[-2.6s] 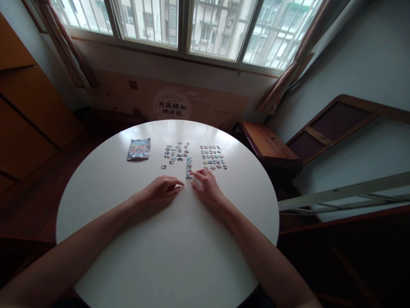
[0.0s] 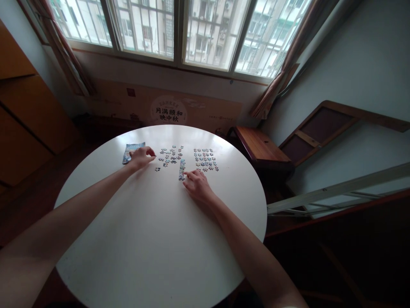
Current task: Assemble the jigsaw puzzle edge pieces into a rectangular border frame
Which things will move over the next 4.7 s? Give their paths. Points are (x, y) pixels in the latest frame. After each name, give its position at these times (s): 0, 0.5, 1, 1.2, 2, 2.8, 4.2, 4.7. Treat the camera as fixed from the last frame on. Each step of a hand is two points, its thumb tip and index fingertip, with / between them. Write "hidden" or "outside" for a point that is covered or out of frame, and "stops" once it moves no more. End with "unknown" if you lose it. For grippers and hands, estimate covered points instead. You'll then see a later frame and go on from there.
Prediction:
small blue jigsaw edge piece: (154, 157) (181, 172) (182, 175) (183, 175) (181, 181) stops
left hand: (156, 157)/(154, 156) (182, 172)/(179, 171) (183, 176)/(181, 175) (183, 174)/(181, 174) (178, 185)/(182, 184) stops

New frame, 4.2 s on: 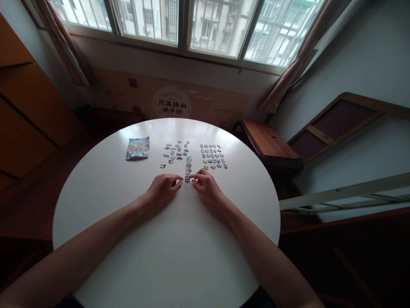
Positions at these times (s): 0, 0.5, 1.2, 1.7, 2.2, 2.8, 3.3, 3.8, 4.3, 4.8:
small blue jigsaw corner piece: (166, 156) (166, 156) (166, 156) (166, 156) (166, 156) (161, 157) (158, 159) (154, 167) (171, 164) (186, 178)
left hand: (182, 182)/(184, 182) (182, 183)/(186, 181) (182, 183)/(186, 181) (182, 183)/(186, 181) (180, 178)/(184, 174) (171, 166)/(168, 154) (157, 165)/(160, 161) (155, 167)/(152, 168) (172, 167)/(173, 166) (187, 179)/(182, 179)

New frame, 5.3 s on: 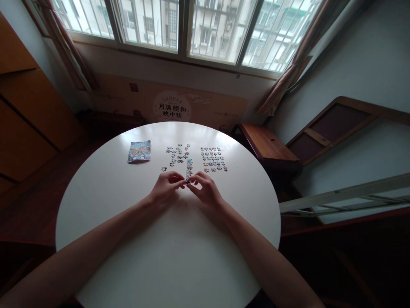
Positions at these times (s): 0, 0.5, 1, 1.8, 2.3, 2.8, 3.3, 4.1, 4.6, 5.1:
left hand: (188, 182)/(184, 181) (183, 186)/(187, 186) (184, 187)/(188, 187) (184, 187)/(188, 188) (184, 187)/(187, 188) (184, 187)/(188, 186) (185, 188)/(189, 187) (182, 186)/(190, 184) (165, 171)/(167, 165) (161, 170)/(162, 169)
right hand: (188, 185)/(187, 183) (191, 188)/(189, 187) (190, 188)/(189, 187) (191, 188)/(188, 188) (190, 187)/(189, 187) (191, 187)/(189, 188) (191, 187)/(189, 188) (196, 184)/(191, 184) stops

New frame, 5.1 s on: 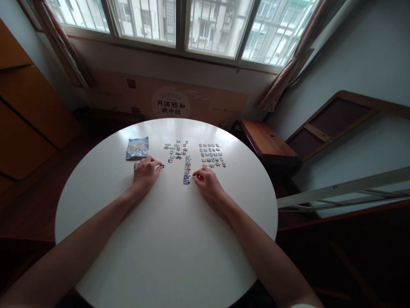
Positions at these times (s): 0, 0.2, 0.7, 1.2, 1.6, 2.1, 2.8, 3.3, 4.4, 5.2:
small dark jigsaw edge piece: (162, 166) (163, 166) (162, 166) (163, 167) (164, 167) (166, 168) (185, 181) (193, 174) (193, 175) (190, 180)
left hand: (159, 167)/(161, 166) (160, 167)/(160, 167) (157, 167)/(161, 164) (159, 168)/(161, 163) (163, 167)/(162, 167) (165, 168)/(163, 168) (184, 182)/(184, 182) (180, 182)/(185, 180) (183, 185)/(186, 185) (183, 186)/(186, 183)
right hand: (195, 178)/(192, 177) (195, 178)/(192, 178) (195, 178)/(192, 179) (195, 178)/(192, 179) (195, 178)/(192, 179) (195, 178)/(192, 179) (186, 182)/(185, 183) (196, 174)/(194, 177) (196, 175)/(193, 174) (193, 180)/(190, 180)

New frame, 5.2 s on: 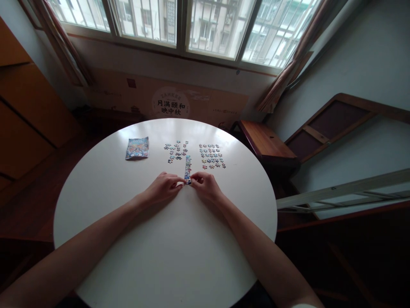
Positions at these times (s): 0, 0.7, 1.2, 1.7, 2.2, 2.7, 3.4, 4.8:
right hand: (193, 181)/(190, 181) (193, 181)/(190, 179) (195, 180)/(191, 180) (192, 183)/(189, 183) (200, 176)/(195, 176) (197, 178)/(192, 176) stops

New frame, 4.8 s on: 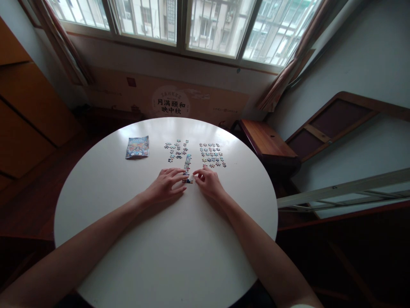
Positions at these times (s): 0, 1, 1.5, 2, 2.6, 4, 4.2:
small multicolored jigsaw edge piece: (179, 157) (179, 157) (180, 157) (178, 158) (201, 165) (197, 174) (198, 173)
right hand: (196, 177)/(192, 176) (184, 161)/(183, 159) (182, 159)/(182, 158) (182, 161)/(180, 158) (201, 166)/(199, 163) (201, 175)/(197, 175) (201, 174)/(198, 174)

